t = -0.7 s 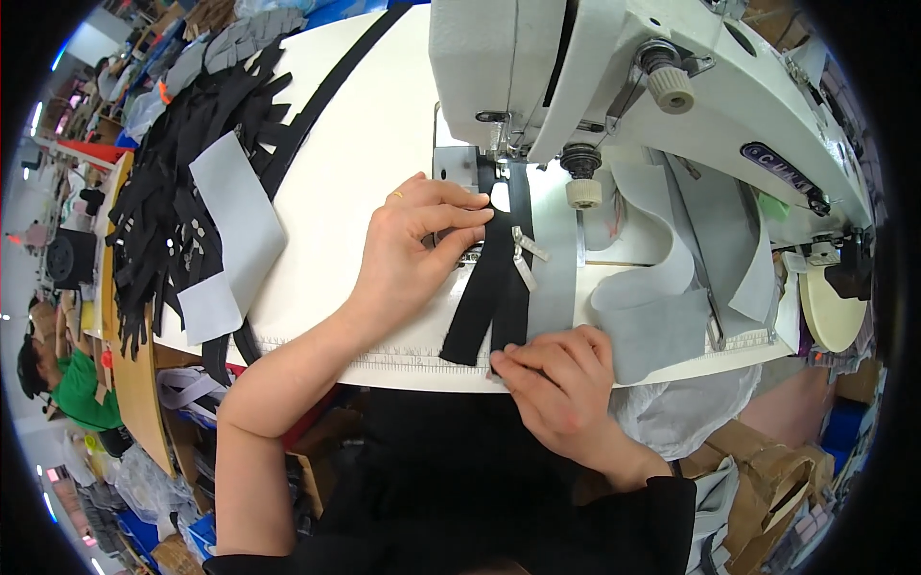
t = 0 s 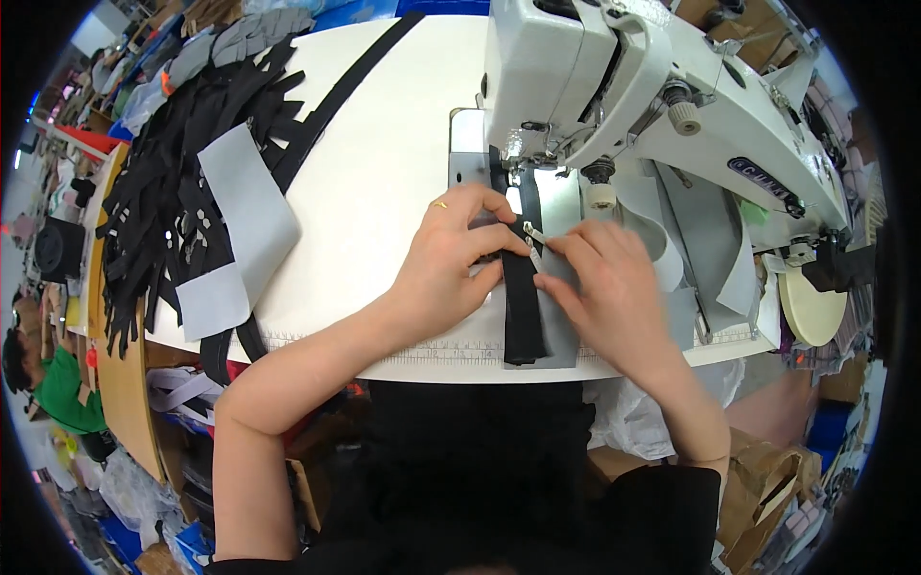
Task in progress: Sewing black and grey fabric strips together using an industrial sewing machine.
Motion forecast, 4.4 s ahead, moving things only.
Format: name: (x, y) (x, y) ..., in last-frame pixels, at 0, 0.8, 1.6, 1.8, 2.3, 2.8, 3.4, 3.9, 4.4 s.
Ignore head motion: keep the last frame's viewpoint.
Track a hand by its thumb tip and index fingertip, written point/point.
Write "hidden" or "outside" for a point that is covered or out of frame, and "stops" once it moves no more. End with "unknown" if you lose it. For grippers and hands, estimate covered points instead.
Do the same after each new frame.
black fabric strip with grey backing: (521, 295) (532, 281) (506, 281) (509, 248) (529, 237) (523, 223) (521, 274) (518, 280) (508, 286)
black zipper with metal pulls: (531, 252) (533, 240) (535, 265) (529, 271) (531, 278) (530, 270) (535, 253) (537, 245) (535, 254)
grey fabric strip: (558, 280) (566, 279) (563, 259) (563, 257) (565, 269) (564, 260) stops
left hand: (497, 266)/(522, 251) (509, 287)/(536, 277) (486, 246)/(516, 240) (500, 251)/(515, 241) (512, 248)/(512, 238) (508, 245)/(504, 231) (498, 253)/(519, 246) (495, 262)/(523, 257) (483, 245)/(501, 232)
right hand: (550, 275)/(564, 248) (548, 194)/(562, 185) (541, 362)/(537, 334) (534, 359)/(536, 338) (539, 362)/(538, 340) (527, 361)/(530, 340) (518, 363)/(525, 349) (530, 362)/(532, 348) (530, 371)/(528, 357)

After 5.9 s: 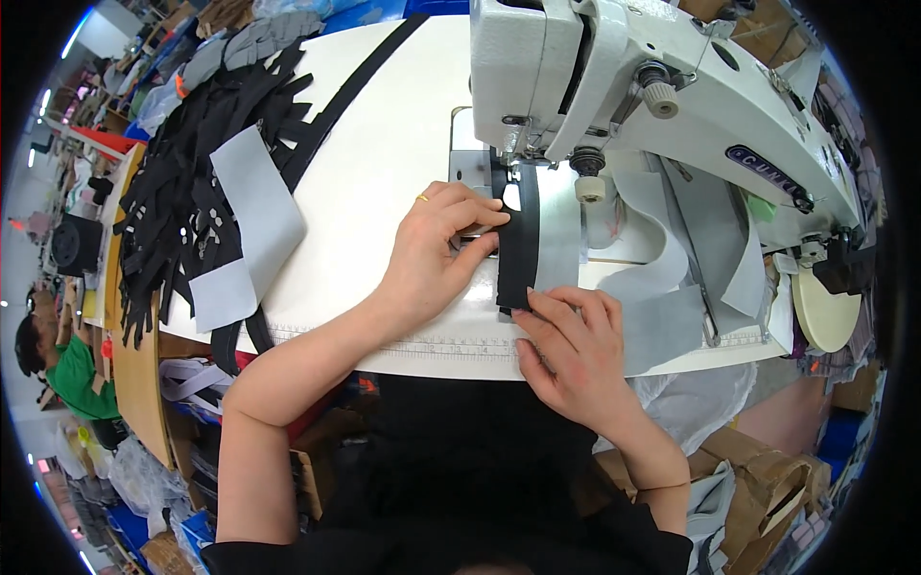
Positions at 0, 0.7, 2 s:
black zipper with metal pulls: (530, 216) (528, 209) (527, 186)
grey fabric strip: (558, 230) (556, 208) (555, 185)
right hand: (528, 345)/(526, 317) (529, 308)/(535, 281) (523, 271)/(551, 257)

